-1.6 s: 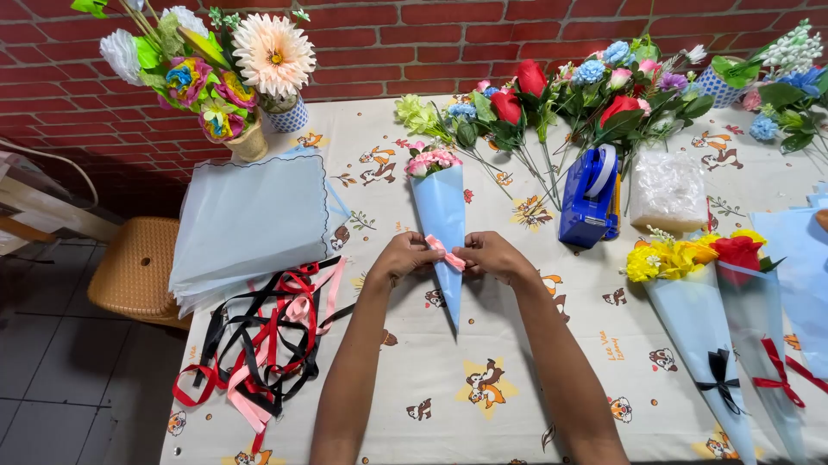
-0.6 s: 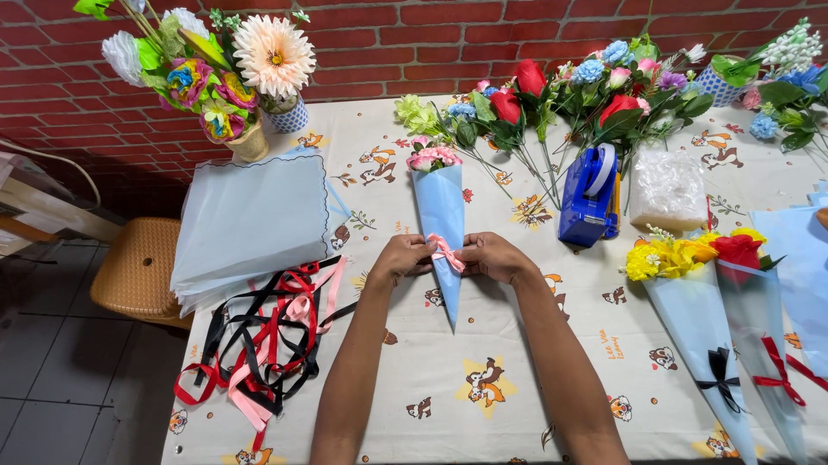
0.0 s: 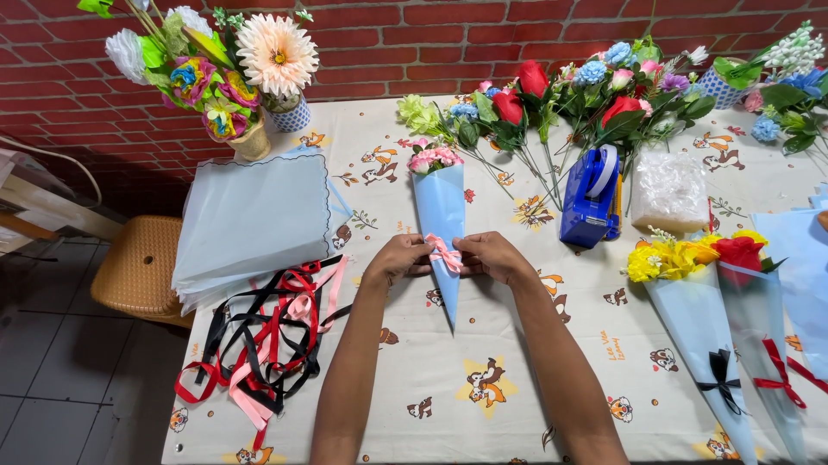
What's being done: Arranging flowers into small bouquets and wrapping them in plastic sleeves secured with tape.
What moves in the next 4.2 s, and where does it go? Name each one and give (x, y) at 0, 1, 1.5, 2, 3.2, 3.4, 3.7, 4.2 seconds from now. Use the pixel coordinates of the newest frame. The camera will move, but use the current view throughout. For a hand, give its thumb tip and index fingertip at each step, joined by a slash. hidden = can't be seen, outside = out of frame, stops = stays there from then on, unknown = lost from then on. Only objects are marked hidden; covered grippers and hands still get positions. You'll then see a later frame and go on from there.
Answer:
pink flower bouquet in blue cone wrap: (441, 212) (438, 210) (444, 222) (433, 202) (405, 222) (399, 225) (381, 216) (371, 214)
left hand: (438, 244)/(438, 248) (446, 236)/(440, 241) (449, 230)/(443, 226) (454, 226)/(437, 195) (404, 260)/(366, 198) (427, 264)/(408, 199) (397, 231)/(376, 176) (383, 228)/(356, 172)
right hand: (453, 246)/(453, 255) (452, 284)/(453, 266) (459, 317)/(445, 297) (464, 306)/(455, 302) (471, 317)/(466, 301) (469, 319)/(468, 310) (470, 313)/(471, 308) (474, 308)/(474, 309)

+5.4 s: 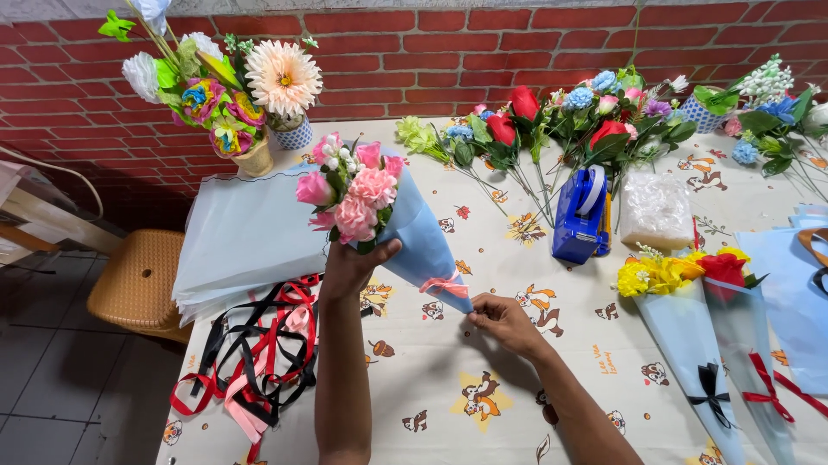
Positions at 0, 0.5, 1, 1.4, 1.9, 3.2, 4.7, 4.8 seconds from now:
pink flower bouquet in blue cone wrap: (395, 221) (401, 213) (391, 218) (393, 218) (415, 222) (628, 352) (643, 334) (643, 334)
left hand: (394, 246)/(367, 205) (410, 236)/(375, 198) (400, 225)/(358, 189) (402, 230)/(363, 195) (430, 229)/(392, 185) (432, 230)/(440, 223) (440, 234)/(445, 247) (440, 233)/(441, 249)
right hand: (467, 317)/(464, 319) (463, 321)/(462, 318) (464, 318)/(463, 319) (464, 319)/(464, 321) (516, 273)/(493, 261) (622, 350)/(627, 335) (522, 331)/(528, 309) (508, 316)/(509, 299)

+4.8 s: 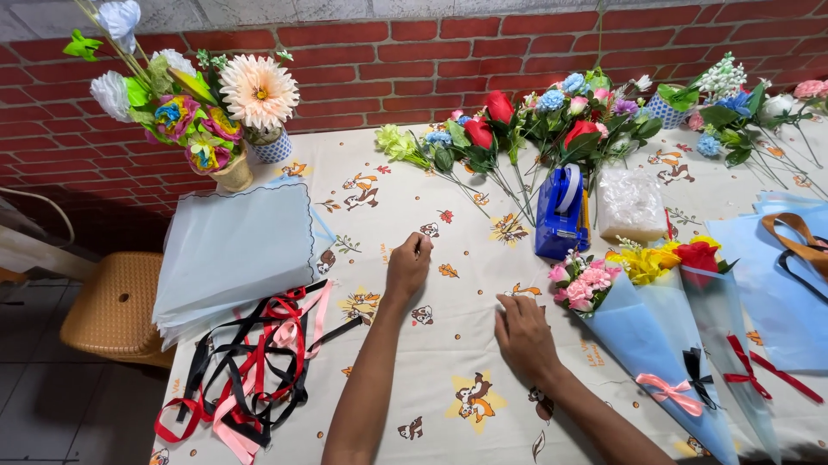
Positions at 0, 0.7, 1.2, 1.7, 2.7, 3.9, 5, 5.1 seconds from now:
translucent wrapping sheet with scalloped edge: (239, 247) (239, 247) (239, 247) (239, 247) (242, 245) (394, 208) (434, 239) (430, 240)
left hand: (426, 238)/(428, 254) (426, 237)/(425, 255) (426, 235)/(426, 252) (427, 237)/(426, 252) (277, 282)/(271, 272) (336, 208)/(348, 200) (356, 259)/(344, 251) (363, 260)/(341, 251)
right hand: (497, 315)/(498, 298) (438, 237)/(438, 249) (435, 234)/(432, 243) (435, 234)/(432, 242) (442, 229)/(437, 241) (464, 219)/(458, 215) (500, 248)/(507, 237) (496, 251)/(503, 240)

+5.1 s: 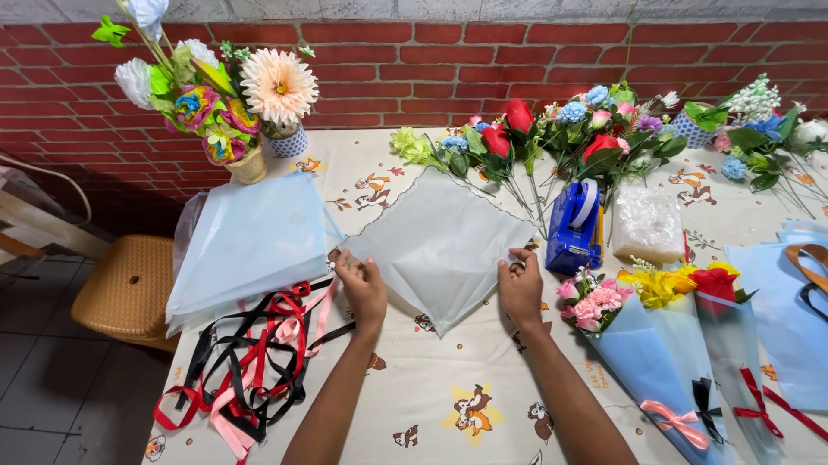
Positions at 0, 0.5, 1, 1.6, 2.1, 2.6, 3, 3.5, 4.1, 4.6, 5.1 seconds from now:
left hand: (370, 263)/(349, 253) (436, 293)/(440, 276) (466, 318)/(448, 277) (451, 326)/(432, 275) (468, 327)/(425, 271) (413, 277)/(405, 267) (387, 261)/(362, 245) (457, 305)/(458, 293) (450, 315)/(453, 291) (455, 333)/(424, 279) (449, 337)/(401, 276)
right hand: (506, 264)/(513, 253) (497, 272)/(503, 258) (502, 273)/(506, 258) (437, 325)/(418, 295) (472, 274)/(472, 249) (472, 270)/(484, 243) (474, 270)/(485, 242) (474, 270)/(486, 242) (476, 269)/(487, 243) (467, 288)/(465, 259) (473, 276)/(471, 260)

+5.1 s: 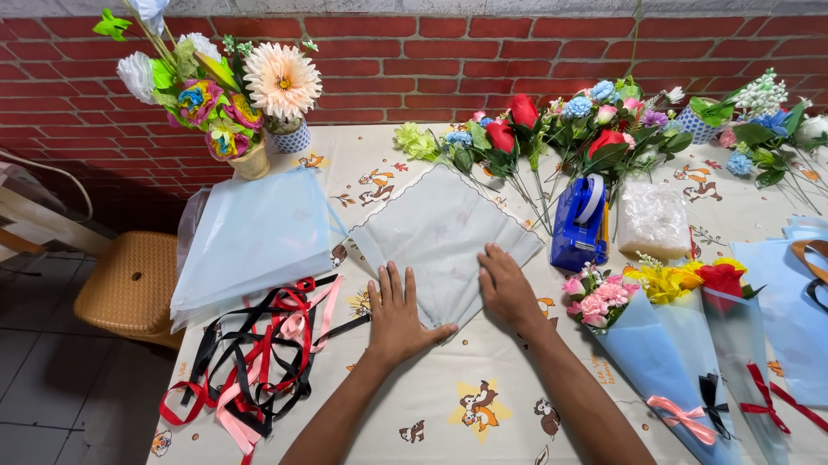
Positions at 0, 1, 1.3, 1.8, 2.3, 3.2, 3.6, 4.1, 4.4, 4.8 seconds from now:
translucent wrapping sheet with scalloped edge: (444, 242) (441, 239) (441, 241) (439, 245) (450, 257) stops
red rose stem: (607, 143) (605, 108) (469, 129) (496, 186) (470, 141) (413, 181) (439, 211) (416, 191) (419, 187) (440, 180)
left hand: (457, 331)/(408, 271) (459, 332)/(411, 272) (459, 334)/(411, 271) (459, 334)/(411, 272) (423, 292)/(432, 275) (384, 249)/(392, 248) (443, 215)/(453, 226) (438, 229)/(451, 245) (442, 227)/(454, 235) (443, 223)/(457, 228)
right hand: (480, 271)/(477, 255) (540, 219)/(540, 206) (531, 220)/(530, 218) (490, 238)/(489, 233) (447, 259)/(445, 245) (441, 296)/(437, 279) (438, 303)/(432, 297) (442, 298)/(432, 296) stops

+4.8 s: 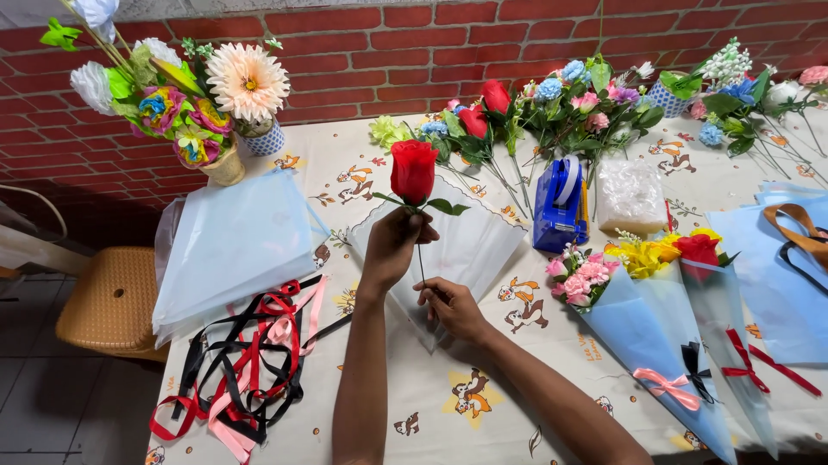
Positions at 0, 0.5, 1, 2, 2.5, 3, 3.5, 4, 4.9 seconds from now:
red rose stem: (413, 173) (327, 150) (316, 143) (328, 145) (372, 148) (358, 152) (335, 160) (321, 182) (355, 174)
light green flower stem: (389, 132) (389, 132) (389, 132) (373, 122) (437, 72) (448, 84) (374, 131) (347, 160) (373, 126)
left hand: (419, 216)/(433, 220) (347, 198)/(368, 195) (335, 195)/(355, 198) (342, 196)/(362, 198) (380, 199)/(391, 192) (394, 198)/(394, 197) (389, 200)/(394, 199) (396, 198)/(400, 198) (413, 208)/(395, 193)
right hand: (427, 290)/(416, 290) (433, 273)/(425, 266) (437, 176)/(434, 167) (439, 153)/(439, 153) (457, 178)/(446, 178) (447, 208)/(443, 199) (418, 232)/(410, 225) (418, 232)/(411, 225) (424, 229)/(412, 222)

